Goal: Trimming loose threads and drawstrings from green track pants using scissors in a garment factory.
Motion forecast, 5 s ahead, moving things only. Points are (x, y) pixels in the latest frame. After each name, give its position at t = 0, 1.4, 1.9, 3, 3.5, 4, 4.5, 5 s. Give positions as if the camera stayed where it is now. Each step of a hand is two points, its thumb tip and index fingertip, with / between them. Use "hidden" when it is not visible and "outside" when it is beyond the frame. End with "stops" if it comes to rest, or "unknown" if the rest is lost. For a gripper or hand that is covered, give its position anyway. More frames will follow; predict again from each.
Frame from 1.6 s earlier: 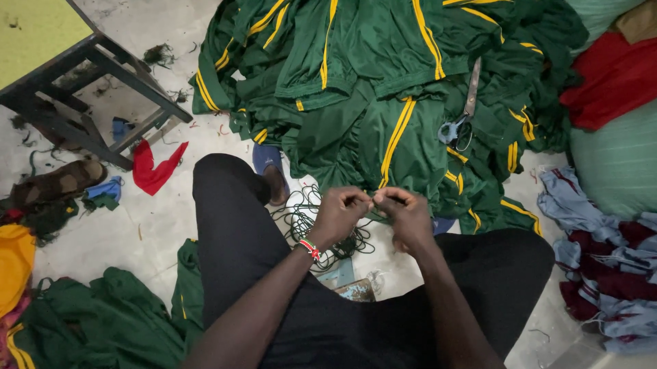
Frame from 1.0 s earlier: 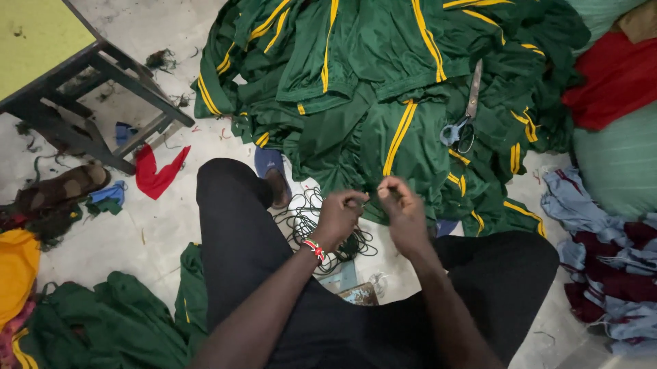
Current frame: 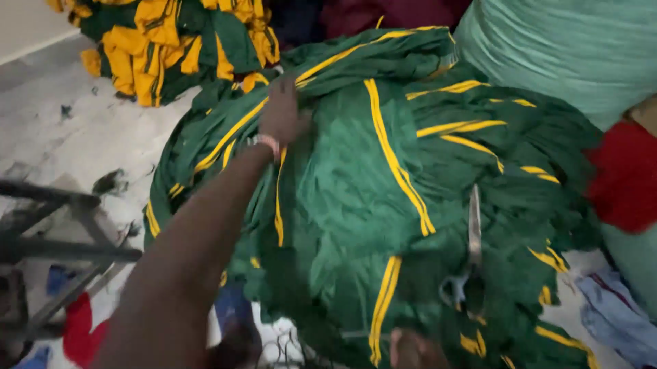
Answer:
green track pants with yellow stripes: (279, 94) (277, 135) outside outside outside outside outside outside
thin metal threading wire: (368, 335) (402, 271) (426, 298) (466, 345) (383, 306) (476, 279) (514, 253) outside
left hand: (313, 114)/(301, 81) (260, 149)/(255, 134) outside outside outside (209, 315)/(212, 309) outside outside
right hand: (414, 327)/(393, 328) (430, 265)/(417, 271) outside/(412, 357) (419, 360)/outside outside (452, 322)/(461, 308) (476, 328)/(485, 327) outside

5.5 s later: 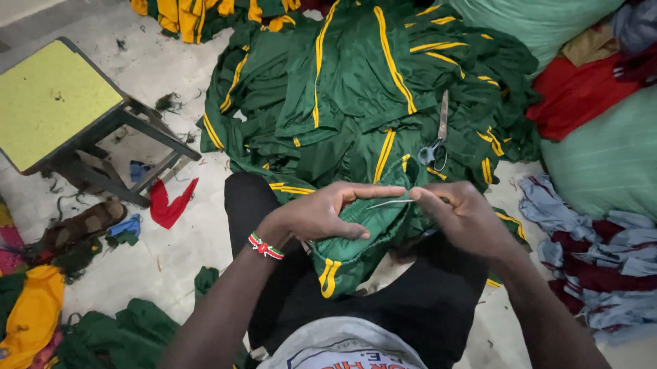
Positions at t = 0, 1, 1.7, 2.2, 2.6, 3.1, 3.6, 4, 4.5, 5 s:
green track pants with yellow stripes: (359, 231) (370, 226) (370, 247) (374, 235) (376, 246) (375, 241) (369, 234) (366, 233) (373, 236) (381, 230)
left hand: (366, 239)/(395, 195) (327, 211)/(351, 192) (365, 230)/(366, 225) (349, 221)/(362, 209) (378, 229)/(373, 233) (376, 215)/(354, 235) (357, 203)/(336, 225) (369, 205)/(371, 208) (346, 212)/(364, 192) (376, 210)/(375, 203)
right hand: (422, 195)/(427, 224) (401, 199)/(407, 206) (394, 221)/(392, 223) (415, 211)/(415, 213) (393, 213)/(389, 214) (403, 204)/(396, 223) (409, 203)/(403, 218) (383, 222)/(390, 226) (399, 207)/(401, 202) (410, 211)/(402, 196)

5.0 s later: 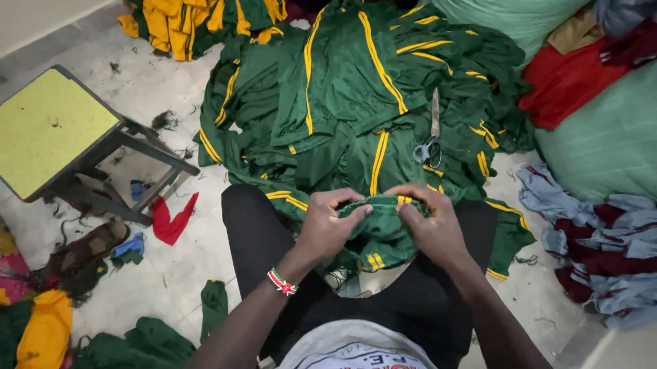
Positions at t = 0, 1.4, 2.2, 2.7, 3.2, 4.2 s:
green track pants with yellow stripes: (375, 232) (386, 240) (380, 246) (364, 238) (374, 238) (373, 260)
left hand: (368, 213)/(366, 206) (374, 226)/(381, 218) (367, 226)/(363, 232) (353, 221)/(354, 225) (326, 225)/(347, 214) (367, 231)/(366, 231)
right hand: (402, 211)/(393, 197) (411, 216)/(412, 216) (427, 204)/(429, 216) (382, 212)/(391, 217) (414, 212)/(415, 206) (371, 220)/(374, 210)

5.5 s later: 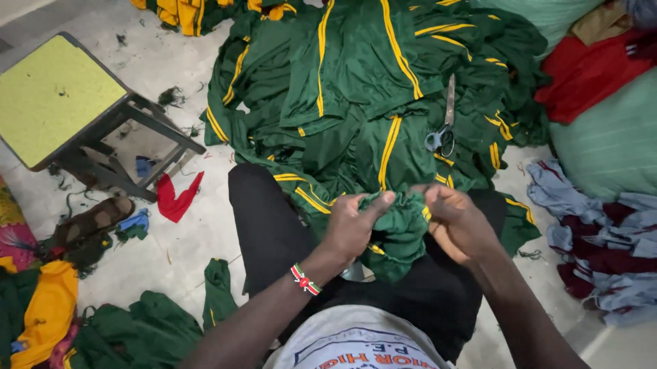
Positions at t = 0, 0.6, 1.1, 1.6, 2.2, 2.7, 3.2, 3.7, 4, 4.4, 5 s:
green track pants with yellow stripes: (393, 234) (388, 201) (380, 224) (382, 227) (380, 242) (386, 215) (386, 236) (381, 236) (383, 231) (391, 216) (375, 228)
left hand: (394, 195)/(387, 216) (379, 212)/(371, 246) (367, 198)/(374, 209) (364, 203)/(370, 169) (393, 210)/(395, 204) (350, 202)/(368, 189) (383, 217)/(388, 215) (386, 199)/(386, 213) (385, 191)/(370, 220) (379, 202)/(369, 224) (374, 205)/(372, 194)
right hand: (424, 194)/(427, 202) (449, 154)/(456, 146) (391, 201)/(404, 188) (396, 199)/(396, 188) (377, 213)/(381, 188) (420, 184)/(426, 181) (411, 194)/(415, 198) (414, 173)/(391, 190) (416, 193)/(415, 202) (463, 176)/(468, 177) (402, 202)/(404, 197)

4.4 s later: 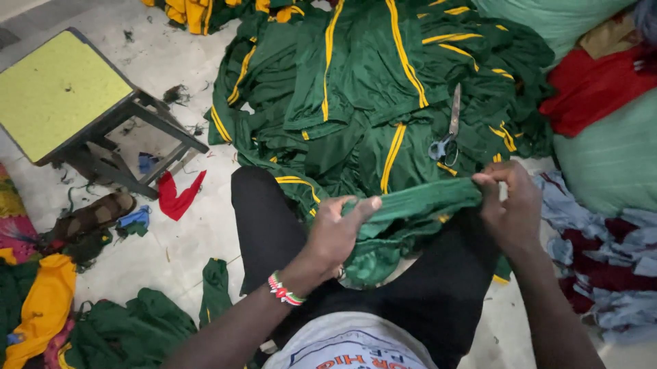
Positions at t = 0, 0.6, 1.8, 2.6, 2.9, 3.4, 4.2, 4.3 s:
green track pants with yellow stripes: (395, 223) (379, 236) (392, 239) (390, 242) (392, 235) (378, 229) (399, 224) (390, 240)
left hand: (384, 210)/(374, 231) (379, 213)/(377, 202) (363, 228)/(384, 211) (392, 212)/(390, 232) (394, 217)/(393, 237) (366, 210)/(367, 222) (398, 210)/(383, 242) (392, 217)/(384, 243)
right hand: (468, 186)/(473, 188) (407, 210)/(408, 205) (414, 208)/(421, 208) (436, 185)/(403, 209) (438, 193)/(443, 201) (415, 178)/(409, 203) (433, 176)/(430, 183) (423, 207)/(425, 204)

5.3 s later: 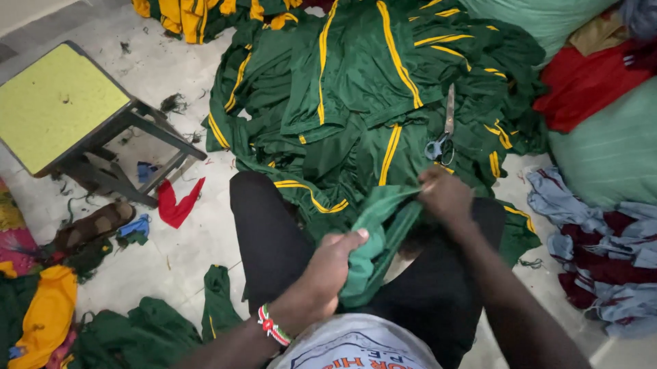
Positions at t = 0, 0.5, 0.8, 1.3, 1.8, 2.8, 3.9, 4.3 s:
green track pants with yellow stripes: (375, 234) (375, 225) (386, 227) (397, 240) (392, 244) (393, 250) (402, 231) (395, 238)
left hand: (361, 236)/(369, 252) (378, 203)/(379, 220) (379, 200)/(383, 198) (388, 222)/(388, 213) (381, 224)/(383, 217) (391, 231)/(389, 231) (411, 215)/(411, 229) (396, 216)/(392, 215)
right hand: (422, 194)/(423, 183) (382, 213)/(389, 190) (391, 195)/(402, 175) (437, 210)/(440, 211) (421, 207)/(420, 204) (407, 211)/(410, 216) (437, 186)/(445, 194) (425, 183)/(413, 206)

